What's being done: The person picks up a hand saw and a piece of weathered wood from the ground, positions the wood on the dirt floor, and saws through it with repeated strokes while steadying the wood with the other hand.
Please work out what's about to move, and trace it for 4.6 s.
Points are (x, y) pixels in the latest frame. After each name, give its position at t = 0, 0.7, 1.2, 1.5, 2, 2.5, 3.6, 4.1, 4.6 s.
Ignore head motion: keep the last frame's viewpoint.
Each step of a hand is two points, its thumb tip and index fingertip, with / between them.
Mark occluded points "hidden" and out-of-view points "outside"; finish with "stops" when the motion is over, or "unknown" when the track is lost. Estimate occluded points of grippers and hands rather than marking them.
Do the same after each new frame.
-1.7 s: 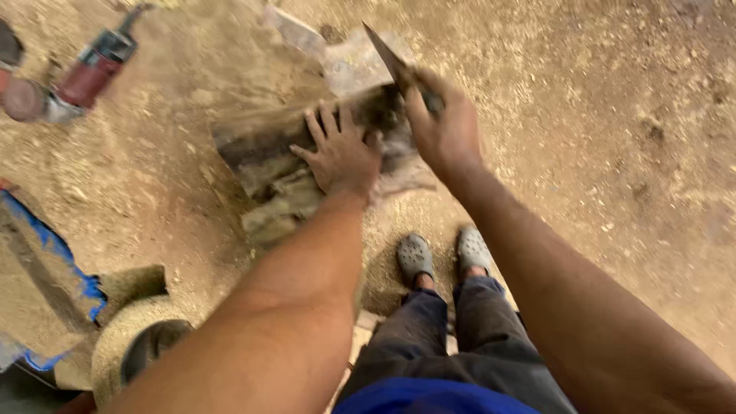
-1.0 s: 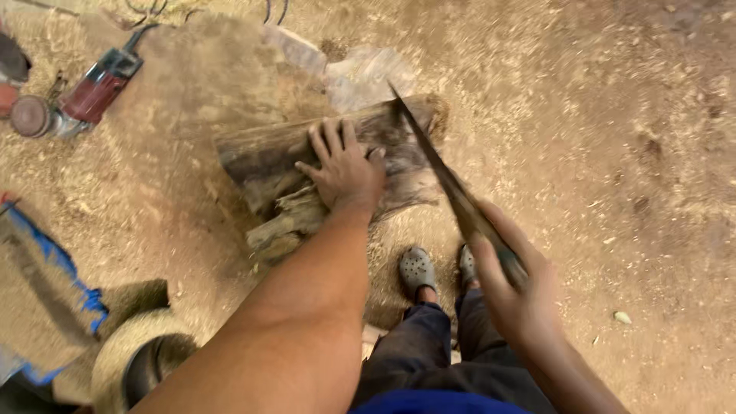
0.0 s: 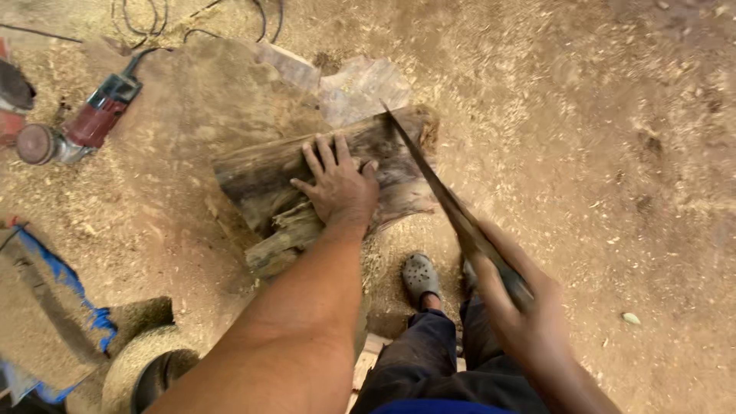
hand saw: (455, 214) (414, 135) (412, 131) (465, 202) (462, 204) (462, 198) (455, 183) (451, 175) (446, 177)
right hand: (470, 249)/(476, 210) (423, 164)/(423, 140) (412, 145)/(416, 118) (493, 245)/(491, 208) (487, 245)/(486, 212) (489, 240)/(487, 206) (473, 218)/(478, 191) (475, 210)/(476, 185) (468, 211)/(474, 187)

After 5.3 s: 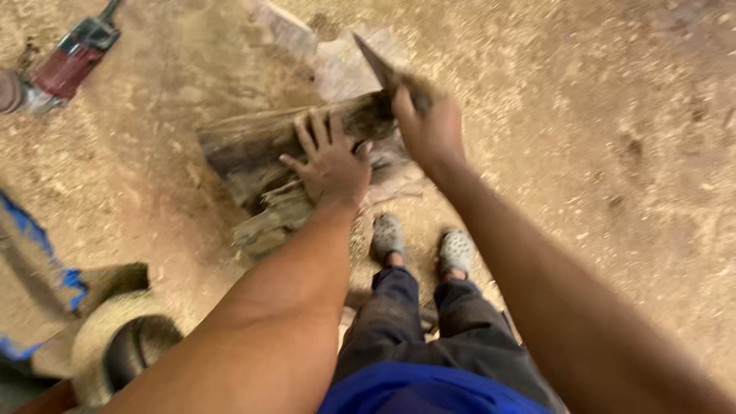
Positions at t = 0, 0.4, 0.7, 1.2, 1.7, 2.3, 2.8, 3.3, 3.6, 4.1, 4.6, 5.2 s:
hand saw: (390, 76) (392, 92) (452, 206) (391, 84) (383, 73) (425, 148) (426, 148) (433, 157) (379, 73) (380, 75) (381, 78) (397, 99)
right hand: (400, 105)/(407, 89) (402, 118)/(405, 99) (472, 239)/(479, 203) (393, 106)/(402, 91) (391, 90)/(396, 83) (439, 180)/(443, 155) (442, 180)/(447, 158) (452, 195)/(460, 173) (387, 91)/(395, 81) (392, 100)/(395, 95) (389, 98)/(397, 84) (409, 122)/(412, 100)

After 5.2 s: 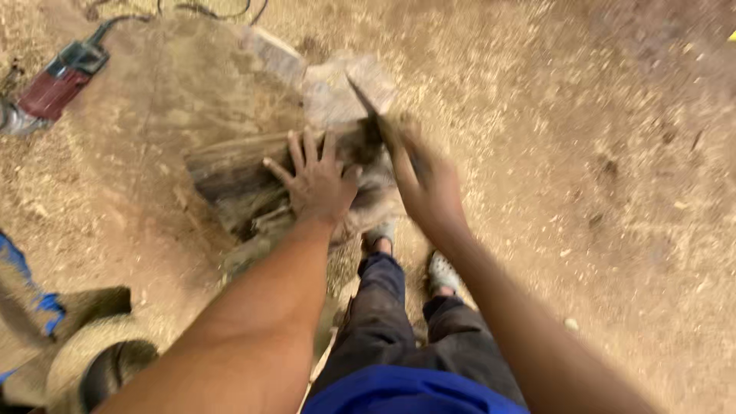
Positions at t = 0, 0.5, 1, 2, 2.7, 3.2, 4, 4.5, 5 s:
hand saw: (385, 127) (383, 126) (388, 135) (405, 154) (412, 160) (411, 174) (420, 194) (426, 198) (419, 188)
right hand: (397, 149)/(400, 127) (397, 155)/(401, 136) (404, 168)/(406, 151) (415, 169)/(428, 154) (422, 181)/(424, 169) (431, 213)/(434, 194) (439, 234)/(447, 206) (442, 231)/(449, 204) (436, 224)/(441, 196)

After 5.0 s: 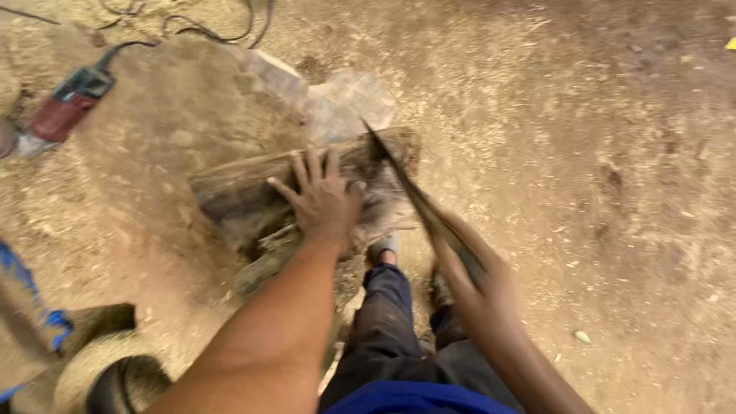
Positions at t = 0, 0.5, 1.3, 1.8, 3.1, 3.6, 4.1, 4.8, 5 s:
hand saw: (421, 205) (430, 218) (364, 118) (360, 114) (367, 122) (348, 124) (354, 130) (347, 126) (401, 214)
weathered log: (302, 204) (303, 204) (302, 209) (303, 207) (300, 206) (281, 205) (283, 201) (284, 197) (286, 195)
left hand: (364, 183)/(333, 145) (364, 184)/(334, 144) (357, 180)/(330, 145) (360, 183)/(330, 150) (212, 187)/(224, 193) (211, 122)/(206, 122) (276, 138)/(270, 139) (320, 150)/(304, 147) (322, 149)/(311, 148)
right hand: (439, 241)/(443, 213) (447, 253)/(446, 222) (370, 125)/(375, 117) (368, 126)/(373, 123) (388, 143)/(388, 128) (353, 148)/(366, 128) (363, 166)/(369, 143) (353, 154)/(364, 133) (412, 248)/(420, 215)

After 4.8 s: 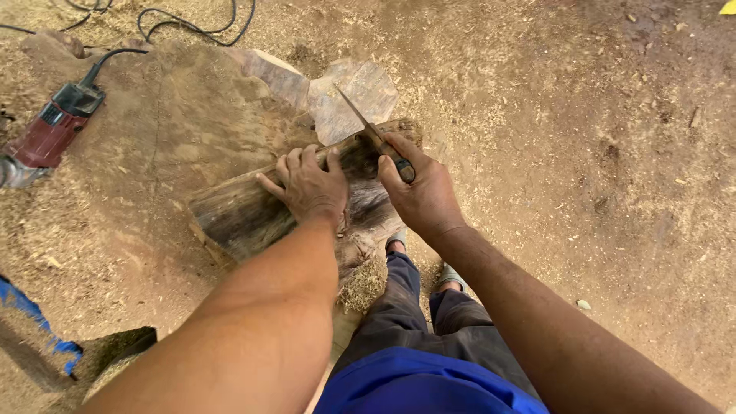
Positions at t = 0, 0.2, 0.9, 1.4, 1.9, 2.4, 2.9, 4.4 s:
hand saw: (371, 131) (447, 225) (426, 195) (431, 205) (430, 212) (428, 207) (426, 198) (429, 199)
right hand: (382, 161)/(388, 137) (466, 261)/(465, 223) (447, 227)/(451, 202) (454, 247)/(459, 219) (451, 251)/(454, 220) (452, 252)/(454, 220) (448, 230)/(450, 200) (451, 240)/(450, 210)

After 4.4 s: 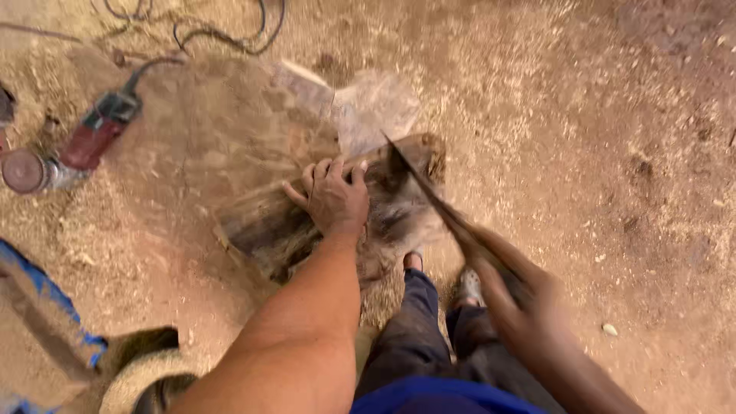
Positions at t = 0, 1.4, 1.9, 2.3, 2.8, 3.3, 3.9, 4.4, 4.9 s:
hand saw: (453, 221) (485, 259) (497, 264) (397, 147) (478, 242) (473, 238) (423, 178) (431, 189) (432, 196)
right hand: (476, 265)/(475, 232) (511, 312)/(507, 275) (511, 301)/(508, 258) (403, 174)/(412, 152) (504, 279)/(501, 249) (508, 282)/(503, 252) (431, 200)/(433, 169) (447, 221)/(446, 197) (447, 231)/(446, 194)

